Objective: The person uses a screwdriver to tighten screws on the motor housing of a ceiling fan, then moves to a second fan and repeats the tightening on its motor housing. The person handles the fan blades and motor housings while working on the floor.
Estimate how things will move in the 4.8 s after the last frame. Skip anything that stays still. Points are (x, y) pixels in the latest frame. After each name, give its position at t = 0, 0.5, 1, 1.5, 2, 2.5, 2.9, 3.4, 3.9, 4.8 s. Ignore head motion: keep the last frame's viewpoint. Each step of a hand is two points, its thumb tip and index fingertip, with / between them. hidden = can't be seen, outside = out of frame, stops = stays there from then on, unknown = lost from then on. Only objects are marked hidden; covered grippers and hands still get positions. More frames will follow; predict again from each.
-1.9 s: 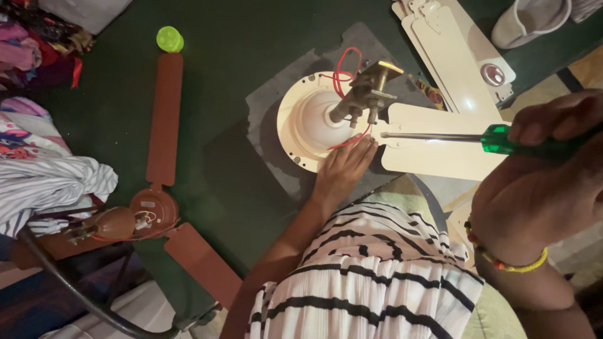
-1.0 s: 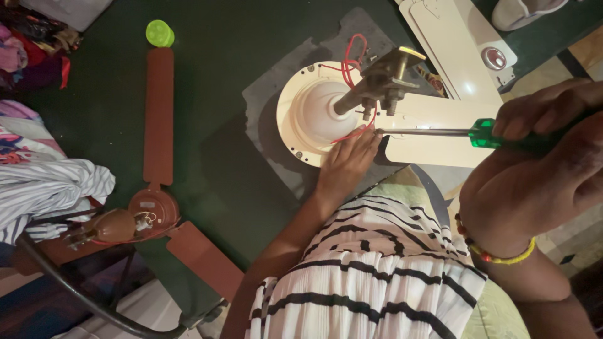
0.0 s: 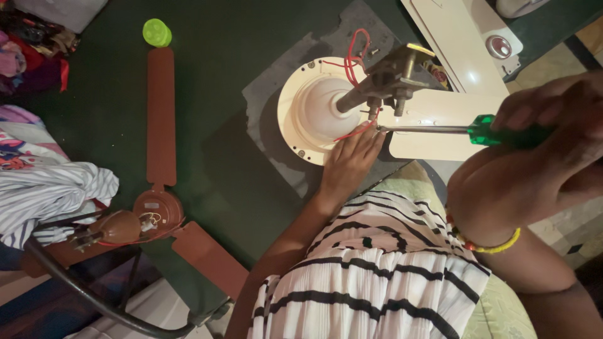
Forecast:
green-handled screwdriver: (476, 130) (473, 136) (473, 136) (483, 135) hidden hidden hidden hidden (480, 135) (453, 140)
left hand: (369, 151)/(379, 131) (369, 151)/(378, 131) (381, 154)/(382, 132) (383, 157)/(383, 134) (386, 154)/(386, 131) (386, 155)/(385, 133) (386, 155)/(386, 132) (385, 154)/(386, 132) (385, 151)/(386, 131) (379, 159)/(381, 146)
right hand: (599, 122)/(549, 116) (578, 135)/(542, 128) (587, 137)/(533, 140) outside/(552, 139) unknown

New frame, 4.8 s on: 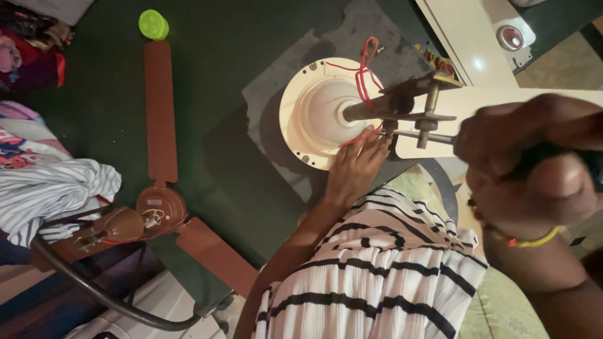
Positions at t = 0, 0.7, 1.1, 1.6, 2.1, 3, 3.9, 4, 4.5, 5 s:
green-handled screwdriver: (450, 140) (504, 110) (436, 104) (425, 126) (401, 134) (422, 105) (433, 109) (430, 102) (422, 107) (429, 80)
left hand: (381, 155)/(383, 142) (393, 124)/(397, 112) (397, 120)/(389, 110) (378, 116)/(383, 106) (382, 120)/(375, 111) (382, 117)/(378, 103) (382, 119)/(384, 106) (386, 118)/(379, 107) (394, 116)/(376, 107) (389, 111)/(380, 98)
right hand: (567, 166)/(509, 157) (511, 145)/(469, 131) (542, 22)/(528, 24) (524, 58)/(510, 32) (520, 67)/(468, 102) outside/(498, 22) (567, 28)/(515, 45) (568, 28)/(527, 30) (584, 30)/(519, 28) (497, 27)/(507, 12)

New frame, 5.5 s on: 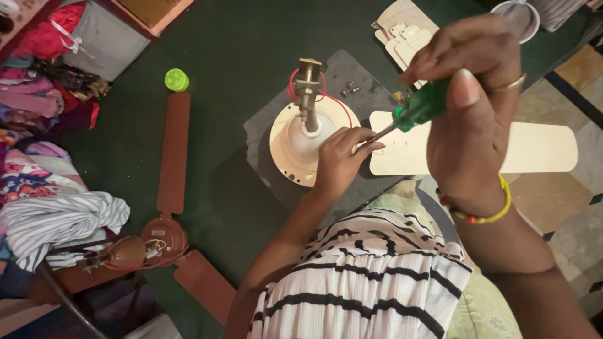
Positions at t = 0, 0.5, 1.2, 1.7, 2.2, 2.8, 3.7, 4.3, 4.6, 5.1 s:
green-handled screwdriver: (407, 117) (419, 114) (400, 135) (440, 139) (444, 148) (441, 135) (424, 144) (428, 155) (442, 158) (511, 205)
cream fan blade: (422, 148) (422, 148) (422, 148) (422, 148) (422, 148) (422, 148) (422, 148) (422, 148) (403, 162) (444, 162)
left hand: (381, 146)/(371, 137) (379, 146)/(373, 133) (379, 150)/(370, 141) (351, 157)/(357, 143) (350, 152)/(351, 144) (353, 148)/(352, 141) (353, 141)/(356, 131) (342, 103)/(343, 93) (368, 146)/(367, 130) (377, 144)/(368, 120)
right hand: (461, 83)/(446, 80) (529, 65)/(497, 72) (507, 80)/(457, 97) (601, 123)/(505, 146) (600, 138)/(512, 154) (586, 105)/(511, 126) (530, 131)/(483, 130) (549, 148)/(496, 152) (588, 145)/(526, 151) outside/(573, 233)

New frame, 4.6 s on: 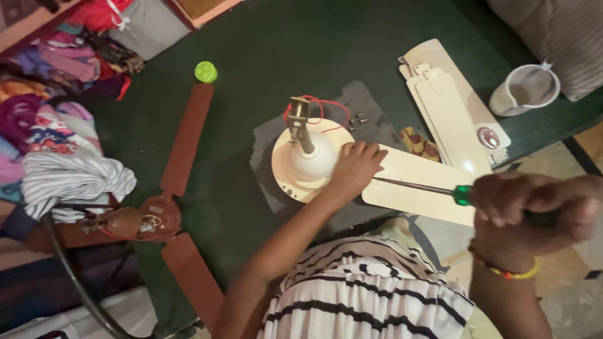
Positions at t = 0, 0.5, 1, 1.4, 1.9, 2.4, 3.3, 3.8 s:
green-handled screwdriver: (461, 195) (517, 250) (472, 196) (493, 174) (435, 163) (455, 169) (432, 169) (368, 194)
cream fan blade: (443, 190) (465, 199) (447, 185) (448, 169) (434, 139) (419, 146) (445, 139) (445, 139)
left hand: (384, 170)/(386, 154) (391, 169)/(387, 145) (426, 158)/(427, 147) (399, 146)/(378, 132) (428, 150)/(425, 148) (402, 133)/(389, 130) (409, 133)/(412, 132) (275, 222)/(270, 220)
right hand: (599, 210)/(542, 204) outside/(569, 287) (450, 188)/(460, 177) (468, 163)/(477, 167) (429, 160)/(432, 156) (441, 166)/(445, 167) (419, 147)/(427, 156) (350, 205)/(349, 193)

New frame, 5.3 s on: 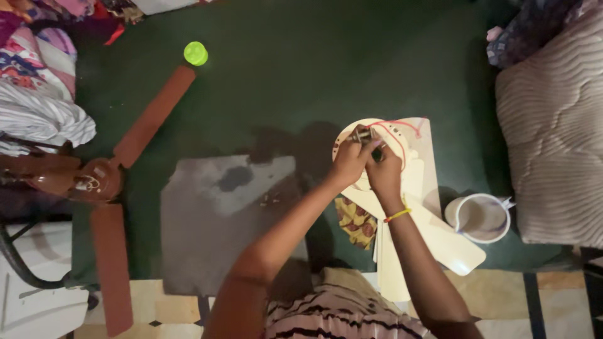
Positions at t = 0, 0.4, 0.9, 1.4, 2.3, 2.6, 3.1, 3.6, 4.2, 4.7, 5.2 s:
green-handled screwdriver: (377, 155) (404, 122) (416, 147) (381, 192) (256, 272) (254, 281) (245, 276) (255, 250) (253, 242) (248, 239) (244, 243)
cream fan motor with downrod: (367, 151) (351, 129) (349, 131) (337, 150) stops
grey work mat: (231, 224) (231, 224) (231, 224) (231, 224) (272, 206) (275, 216) (261, 215) stops
small metal screws: (270, 199) (270, 199) (270, 199) (270, 199) (270, 199) (270, 199) (270, 199) (294, 201) (297, 188) (302, 179) (306, 170)
left hand: (378, 141)/(374, 140) (359, 121)/(355, 123) (356, 124)/(352, 126) (386, 150)/(382, 145) (226, 202)/(206, 200) (230, 222)/(208, 215) (303, 202)/(289, 186) (296, 202)/(286, 189) stops
right hand: (362, 146)/(368, 134) (379, 157)/(380, 155) (400, 173)/(404, 172) (415, 232)/(430, 229) (306, 275)/(297, 274) (306, 274)/(298, 274) (301, 279)/(288, 278) (311, 206)/(308, 192) (310, 197)/(303, 185) (312, 200)/(301, 184) (313, 181)/(303, 169)

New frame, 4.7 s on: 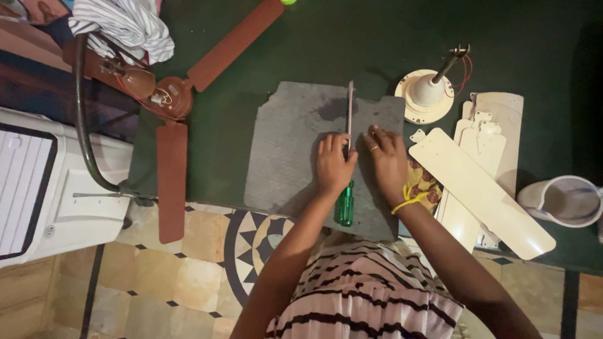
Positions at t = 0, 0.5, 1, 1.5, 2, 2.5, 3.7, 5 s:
green-handled screwdriver: (348, 155) (344, 158) (341, 157) (342, 163) (386, 183) (386, 183) hidden hidden
brown three-blade ceiling fan: (171, 98) (171, 98) (171, 98) (171, 98) (171, 98) (171, 98) (183, 101) (222, 150)
left hand: (353, 150)/(348, 137) (354, 151)/(349, 139) (354, 150)/(350, 139) (357, 152)/(353, 141) (335, 184)/(333, 177) (289, 181)/(284, 174) (222, 146)/(208, 143) (241, 203)/(241, 201)
right hand: (375, 153)/(368, 134) (379, 134)/(371, 119) (387, 157)/(380, 148) (382, 157)/(379, 147) (354, 183)/(352, 165) (295, 191)/(287, 175) (184, 98)/(182, 76) (207, 121)/(216, 133)

